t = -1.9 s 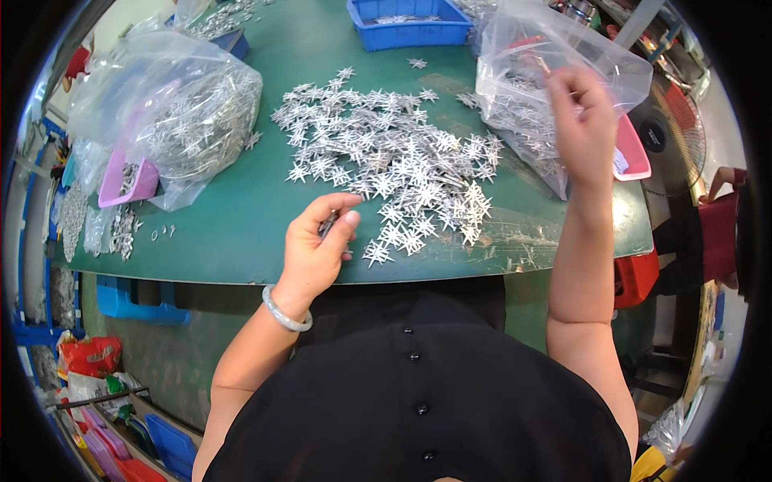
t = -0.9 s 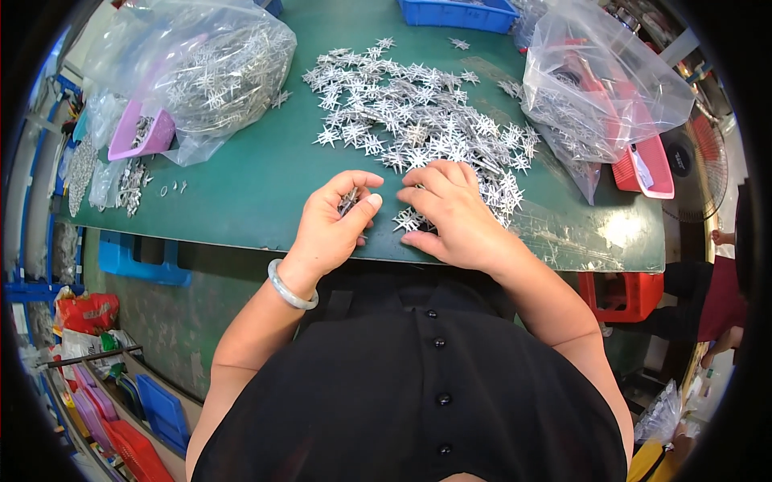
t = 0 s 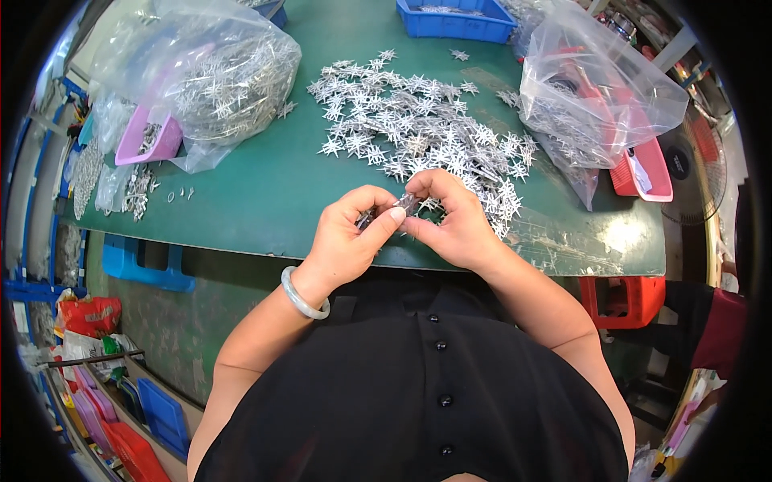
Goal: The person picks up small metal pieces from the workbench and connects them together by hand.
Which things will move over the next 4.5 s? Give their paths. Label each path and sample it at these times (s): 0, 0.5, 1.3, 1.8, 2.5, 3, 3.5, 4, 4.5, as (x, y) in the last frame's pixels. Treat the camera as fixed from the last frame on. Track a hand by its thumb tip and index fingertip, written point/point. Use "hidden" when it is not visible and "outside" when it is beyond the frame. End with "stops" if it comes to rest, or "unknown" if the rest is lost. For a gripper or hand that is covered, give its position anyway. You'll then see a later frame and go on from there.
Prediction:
silver metal star: hidden hidden hidden (413, 225) (407, 215) (408, 215) (402, 214) hidden hidden
left hand: (400, 213)/(397, 214) (394, 211)/(394, 209) (397, 217)/(400, 206) (354, 189)/(357, 180) (396, 220)/(391, 184) (398, 222)/(397, 185) (394, 218)/(389, 180) (367, 198)/(368, 171) (351, 188)/(381, 175)
right hand: (405, 222)/(412, 191) (415, 215)/(420, 198) (425, 221)/(425, 217) (423, 232)/(424, 210) (421, 221)/(427, 215) (423, 223)/(432, 217) (420, 227)/(427, 218) (459, 223)/(453, 211) (453, 235)/(446, 220)

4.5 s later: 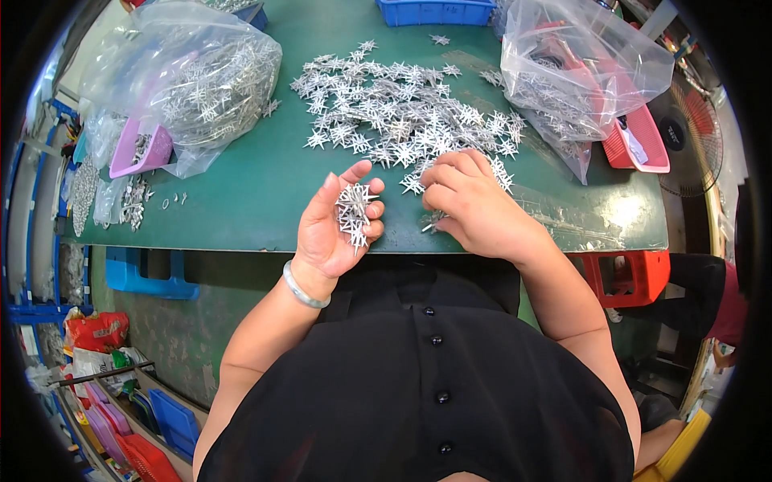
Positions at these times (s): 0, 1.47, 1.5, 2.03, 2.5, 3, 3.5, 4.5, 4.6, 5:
bunch of silver metal stars: (353, 213) (368, 194) (368, 194) (277, 159) (104, 45) hidden hidden hidden hidden hidden
silver metal star: (433, 222) (424, 201) (424, 202) hidden hidden hidden hidden hidden hidden hidden
silver metal star: hidden hidden hidden hidden hidden hidden hidden (514, 85) (571, 40) hidden
left hand: (334, 178)/(364, 163) (404, 209)/(405, 197) (405, 209)/(406, 198) (261, 120)/(264, 119) (105, 20)/(110, 21) (188, 22)/(188, 6) (411, 183)/(415, 165) (395, 186)/(398, 179) (389, 187)/(393, 180) (379, 196)/(385, 190)
right hand: (443, 218)/(434, 203) (428, 203)/(427, 189) (428, 204)/(427, 189) (448, 198)/(444, 186) (467, 183)/(463, 174) (464, 178)/(466, 170) (466, 180)/(466, 179) (540, 97)/(544, 94) (584, 61)/(586, 55) (490, 161)/(492, 146)

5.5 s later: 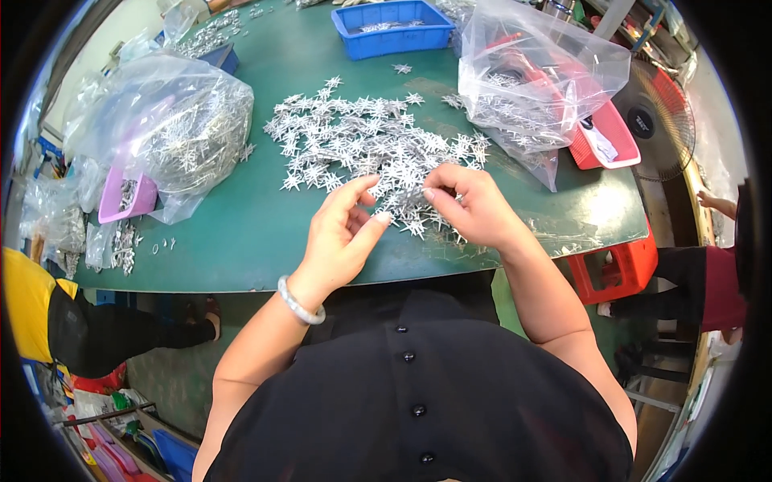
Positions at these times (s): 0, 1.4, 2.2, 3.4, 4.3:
left hand: (381, 218)/(378, 190) (392, 221)/(382, 180) (382, 233)/(394, 227) (389, 231)/(389, 229) (394, 233)/(397, 234)
right hand: (431, 191)/(431, 190) (403, 225)/(400, 224) (406, 217)/(395, 198) (410, 228)/(403, 213) (408, 229)/(407, 225)

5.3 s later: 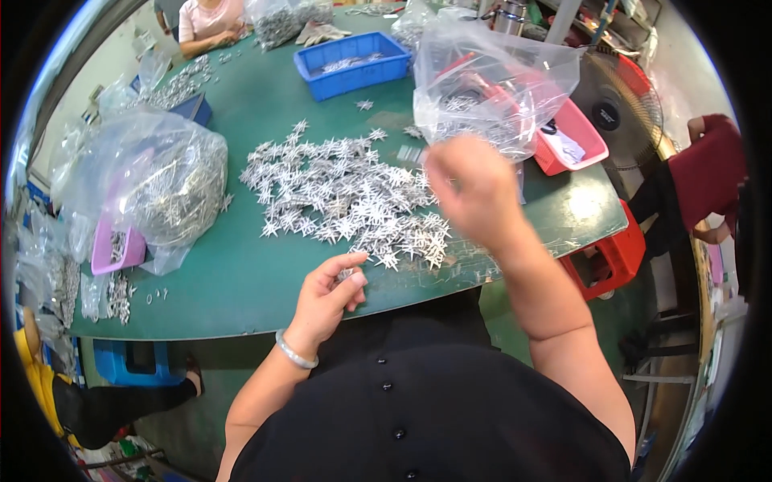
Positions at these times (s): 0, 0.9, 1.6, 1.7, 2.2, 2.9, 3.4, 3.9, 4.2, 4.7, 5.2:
bunch of silver metal stars: hidden hidden (382, 250) (378, 250) (370, 251) (372, 251) (371, 254) (368, 253) (370, 262) (362, 263) (350, 261)
left hand: (360, 276)/(365, 257) (351, 273)/(356, 251) (365, 246)/(370, 244) (358, 246)/(364, 244) (346, 245)/(355, 242) (351, 255)/(359, 245) (346, 254)/(356, 250) (348, 252)/(354, 253) (358, 253)/(362, 254) (347, 251)/(354, 237) (369, 268)/(351, 226)
right hand: (435, 162)/(437, 157) (427, 205)/(421, 187) (395, 255)/(380, 243) (394, 255)/(379, 241) (391, 253)/(380, 246) (396, 251)/(384, 244) (392, 255)/(380, 246) (389, 256)/(378, 244) (385, 257)/(375, 245) (389, 256)/(377, 239) (391, 259)/(382, 246)

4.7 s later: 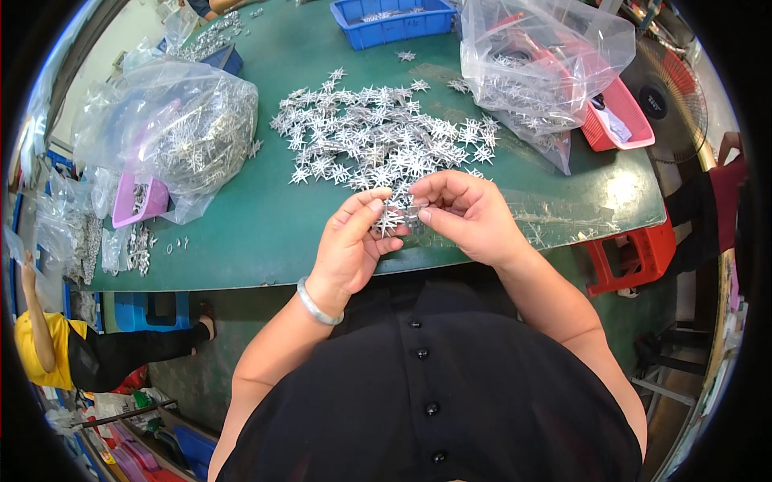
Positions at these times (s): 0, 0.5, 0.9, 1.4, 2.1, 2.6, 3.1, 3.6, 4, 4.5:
bunch of silver metal stars: (393, 218) (381, 215) (393, 230) (401, 225) (364, 218) (357, 236) (377, 218) (365, 225) (360, 226) (367, 227)
silver metal star: hidden hidden hidden hidden hidden hidden (408, 202) (412, 209) (410, 212) (374, 207)
left hand: (378, 205)/(386, 190) (401, 223)/(385, 178) (386, 227)/(390, 192) (386, 228)/(389, 194) (346, 215)/(366, 175) (351, 208)/(375, 194) (408, 213)/(406, 199) (396, 223)/(409, 211) (392, 225)/(404, 212) (370, 211)/(372, 201)
right hand: (423, 212)/(412, 192) (425, 216)/(418, 200) (430, 219)/(422, 212) (440, 217)/(431, 200) (443, 196)/(439, 173) (441, 195)/(436, 182) (426, 204)/(424, 195) (432, 212)/(425, 204) (431, 216)/(425, 209) (427, 188)/(426, 176)

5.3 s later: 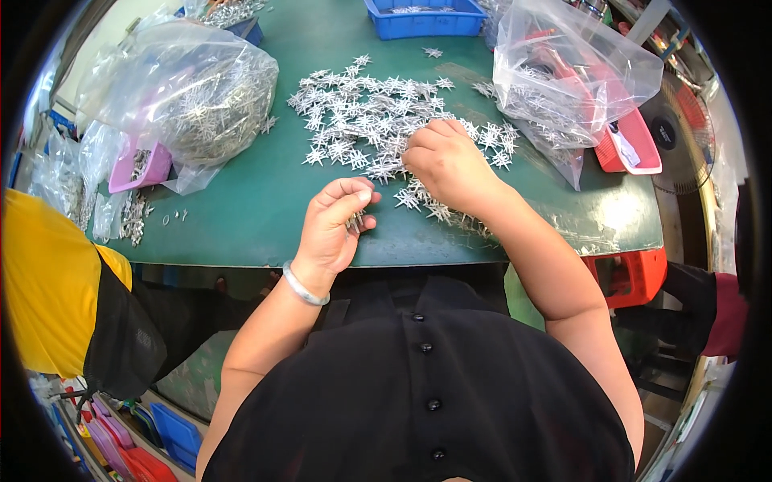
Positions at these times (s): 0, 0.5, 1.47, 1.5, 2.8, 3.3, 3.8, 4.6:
bunch of silver metal stars: (356, 221) (359, 200) (366, 219) (368, 219) (367, 207) (372, 199) (370, 205) (365, 214)
silver metal star: hidden (402, 187) (409, 208) (406, 209) hidden hidden hidden hidden
silver metal star: hidden hidden hidden hidden (420, 163) (417, 186) (418, 192) hidden
left hand: (362, 192)/(366, 187) (392, 196)/(393, 182) (395, 210)/(398, 202) (397, 212)/(400, 205) (356, 178)/(381, 168) (404, 204)/(405, 176) (403, 204)/(409, 191) (361, 190)/(368, 181)
right hand: (417, 169)/(413, 166) (418, 192)/(421, 184) (422, 215)/(428, 205) (421, 215)/(428, 205) (429, 159)/(420, 155) (430, 180)/(415, 164) (430, 186)/(417, 177) (427, 195)/(431, 179)

